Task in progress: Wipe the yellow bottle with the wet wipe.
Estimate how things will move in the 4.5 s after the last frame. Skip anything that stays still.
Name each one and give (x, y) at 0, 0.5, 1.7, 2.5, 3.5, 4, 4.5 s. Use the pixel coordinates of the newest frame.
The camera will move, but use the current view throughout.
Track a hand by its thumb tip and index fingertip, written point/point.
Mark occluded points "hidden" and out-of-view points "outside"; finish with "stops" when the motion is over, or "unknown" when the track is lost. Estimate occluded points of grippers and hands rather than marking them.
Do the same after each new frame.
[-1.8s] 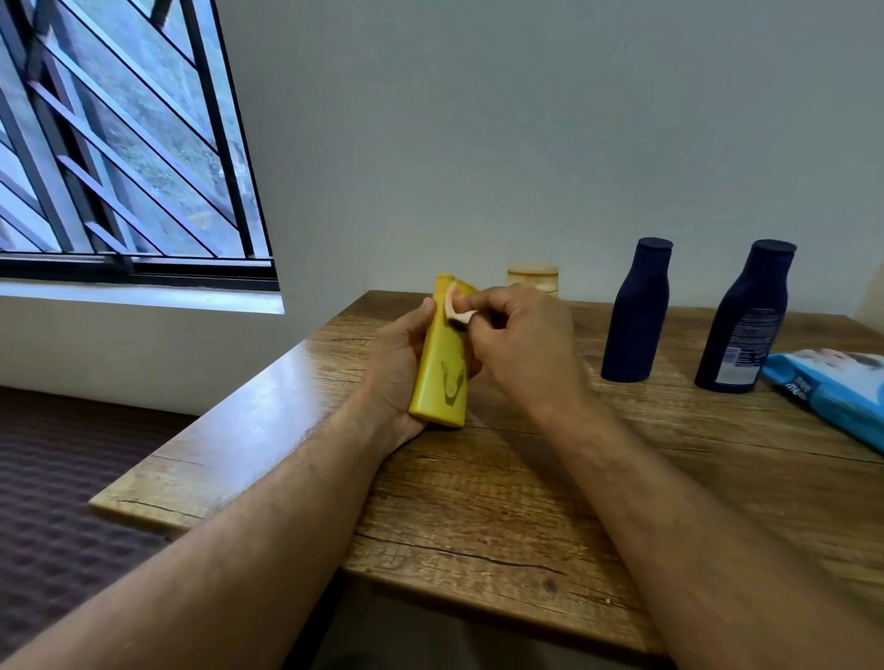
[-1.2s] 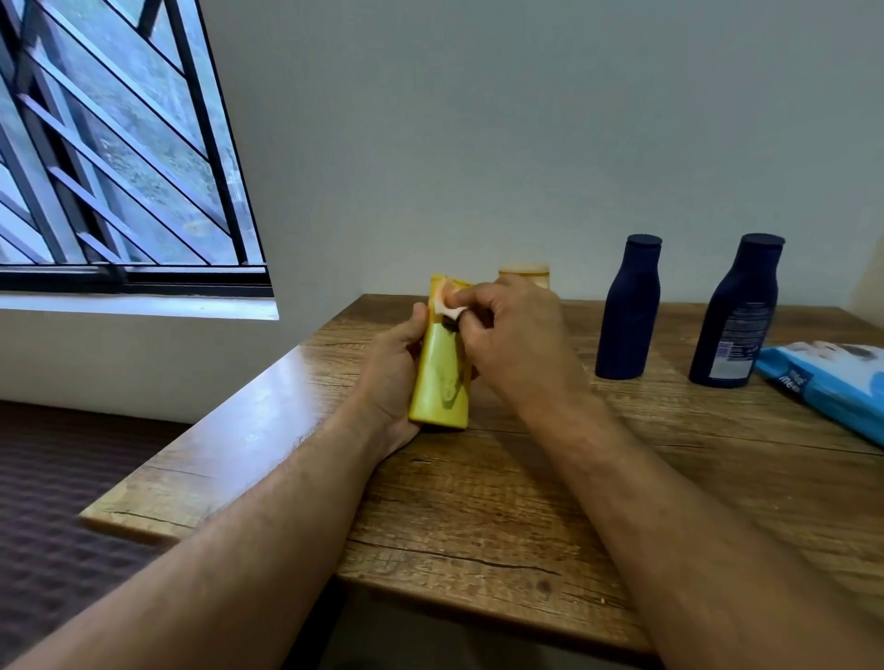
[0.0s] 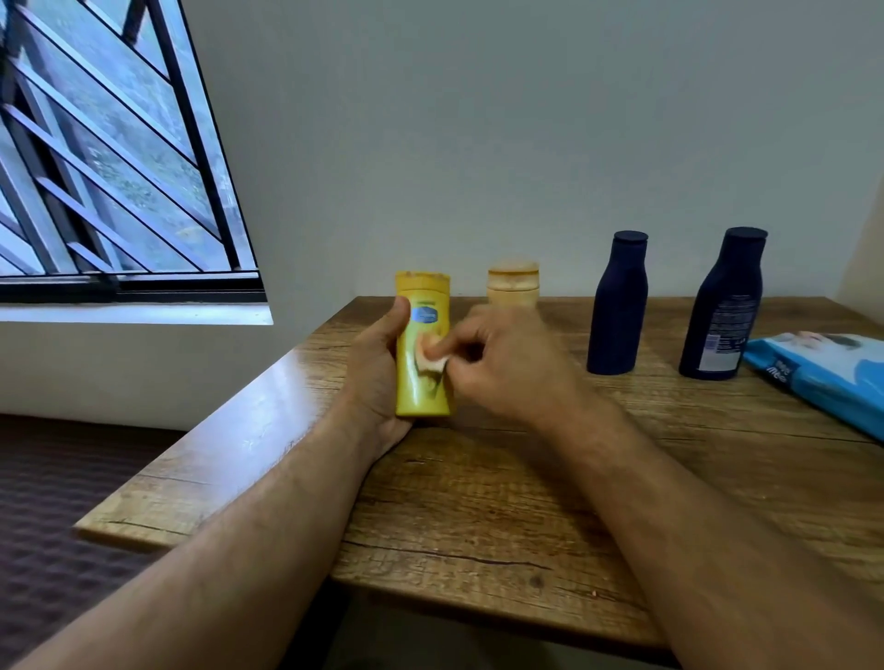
yellow lotion bottle: (423, 344) (423, 349) (426, 350) (420, 347) (423, 323) (429, 325) (432, 326)
stained white wet wipe: (430, 355) (427, 327) (414, 341) (403, 359) (445, 331) (445, 327) (445, 320)
left hand: (410, 297)/(455, 317) (404, 307)/(446, 320) (395, 289)/(463, 326) (414, 294)/(464, 322) (448, 355)/(436, 285) (451, 360)/(444, 288) (455, 359)/(445, 289)
right hand: (432, 347)/(423, 347) (445, 329)/(425, 318) (429, 342)/(411, 335) (421, 356)/(400, 349) (459, 326)/(439, 311) (457, 321)/(444, 303) (451, 327)/(441, 306)

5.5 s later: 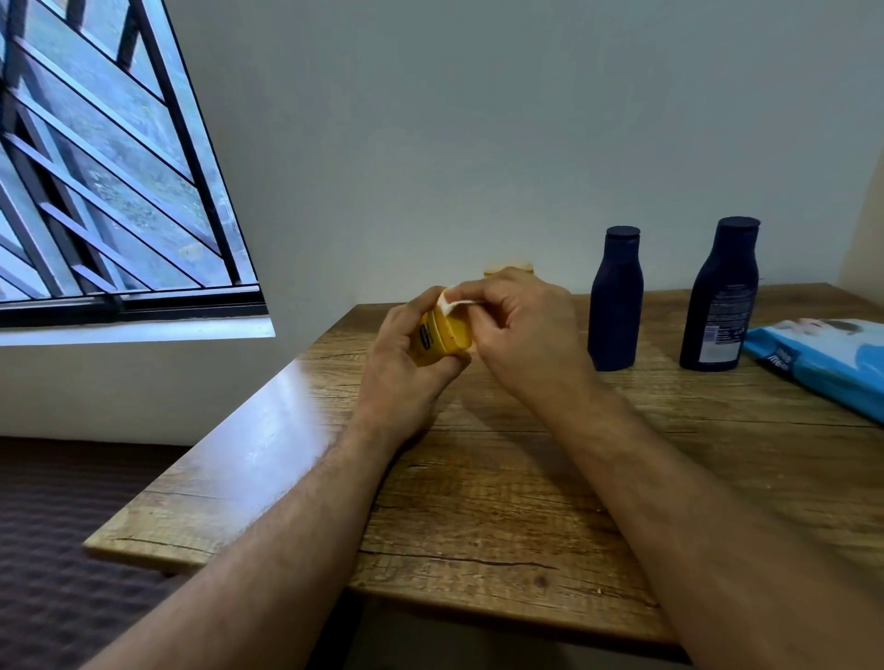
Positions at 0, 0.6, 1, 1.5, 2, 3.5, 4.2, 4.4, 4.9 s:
yellow lotion bottle: (439, 333) (439, 324) (442, 328) (430, 317) (427, 312) (396, 354) (437, 331) (431, 335) (415, 336)
stained white wet wipe: (452, 304) (470, 294) (458, 307) (457, 309) (459, 299) (427, 353) (454, 300) (451, 301) (430, 323)
left hand: (472, 355)/(444, 288) (474, 352)/(441, 283) (474, 352)/(447, 283) (465, 339)/(421, 279) (462, 326)/(417, 272) (350, 321)/(365, 320) (426, 373)/(437, 306) (453, 344)/(446, 308) (436, 343)/(443, 330)
right hand: (465, 300)/(450, 283) (483, 294)/(471, 280) (472, 306)/(456, 295) (475, 305)/(453, 297) (482, 288)/(459, 279) (449, 353)/(424, 342) (469, 309)/(453, 285) (470, 308)/(456, 284) (441, 332)/(422, 305)

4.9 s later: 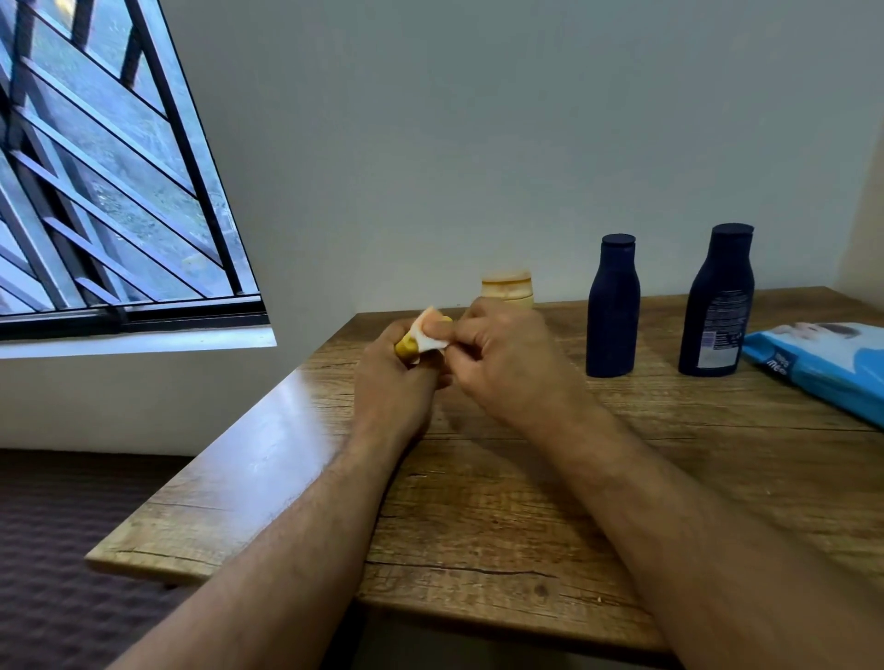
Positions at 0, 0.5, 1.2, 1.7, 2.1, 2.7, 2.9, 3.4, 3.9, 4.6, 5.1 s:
yellow lotion bottle: (414, 344) (422, 341) (435, 335) (428, 365) (430, 348) (437, 356) (439, 362) (426, 354) (429, 363) (432, 363) (431, 347)
stained white wet wipe: (428, 332) (447, 325) (418, 350) (442, 340) (441, 336) (437, 323) (443, 301) (424, 341) (434, 343) (435, 330) (450, 320)
left hand: (435, 351)/(441, 338) (440, 358)/(444, 334) (441, 351)/(446, 352) (416, 322)/(444, 312) (403, 322)/(443, 318) (418, 325)/(458, 336) (429, 325)/(467, 334) (416, 323)/(448, 331) (414, 320)/(450, 321) (405, 316)/(462, 326) (448, 349)/(446, 310)
right hand: (439, 340)/(420, 314) (451, 338)/(441, 311) (427, 364)/(411, 341) (455, 338)/(438, 332) (450, 333)/(432, 323) (450, 322)/(433, 307) (468, 307)/(450, 277) (442, 340)/(420, 324) (450, 344)/(430, 331) (451, 330)/(431, 316) (475, 316)/(440, 302)

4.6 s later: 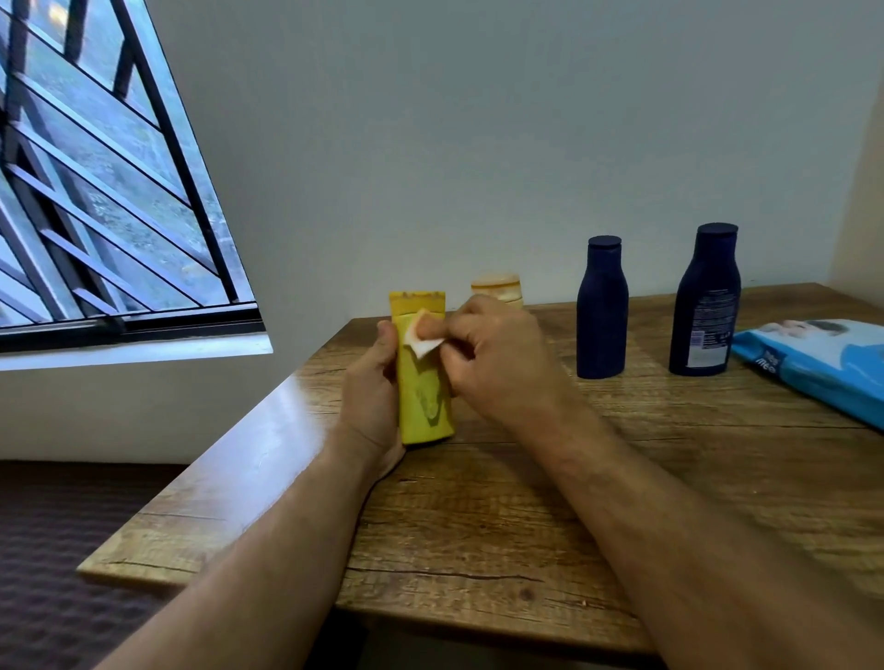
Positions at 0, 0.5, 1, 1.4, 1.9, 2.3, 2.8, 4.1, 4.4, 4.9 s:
yellow lotion bottle: (421, 367) (418, 352) (416, 342) (373, 355) (378, 362) (384, 363) (388, 354) (406, 328) stops
stained white wet wipe: (423, 334) (435, 325) (440, 311) (445, 310) (400, 379) (414, 386) (438, 345) (451, 347) (452, 347) (400, 374)
left hand: (393, 321)/(449, 330) (435, 353)/(434, 314) (416, 355)/(424, 305) (348, 316)/(383, 318) (356, 339)/(401, 346) (352, 338)/(399, 345) (405, 341)/(393, 329) (408, 368)/(407, 318) (400, 364)/(383, 318) (299, 432)/(328, 392)
right hand: (438, 334)/(419, 321) (461, 320)/(425, 306) (461, 309)/(434, 290) (464, 312)/(437, 290) (411, 376)/(387, 364) (428, 379)/(401, 375) (453, 345)/(431, 337) (464, 347)/(447, 338) (466, 345)/(447, 337) (419, 371)/(398, 361)

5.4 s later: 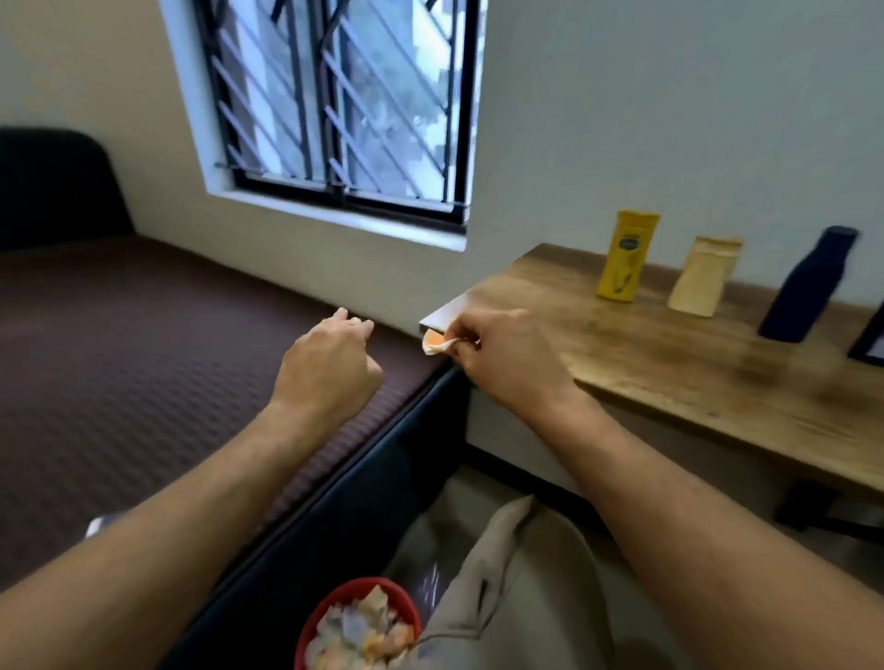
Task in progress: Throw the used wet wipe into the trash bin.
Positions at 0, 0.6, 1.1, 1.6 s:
stained white wet wipe: (438, 341) (353, 537) (343, 605) (340, 605)
left hand: (351, 359)/(366, 323) (320, 540)/(327, 515) (325, 621)/(325, 604) (320, 613)/(319, 598)
right hand: (458, 342)/(447, 341) (368, 534)/(362, 538) (349, 605)/(343, 608) (353, 583)/(351, 587)

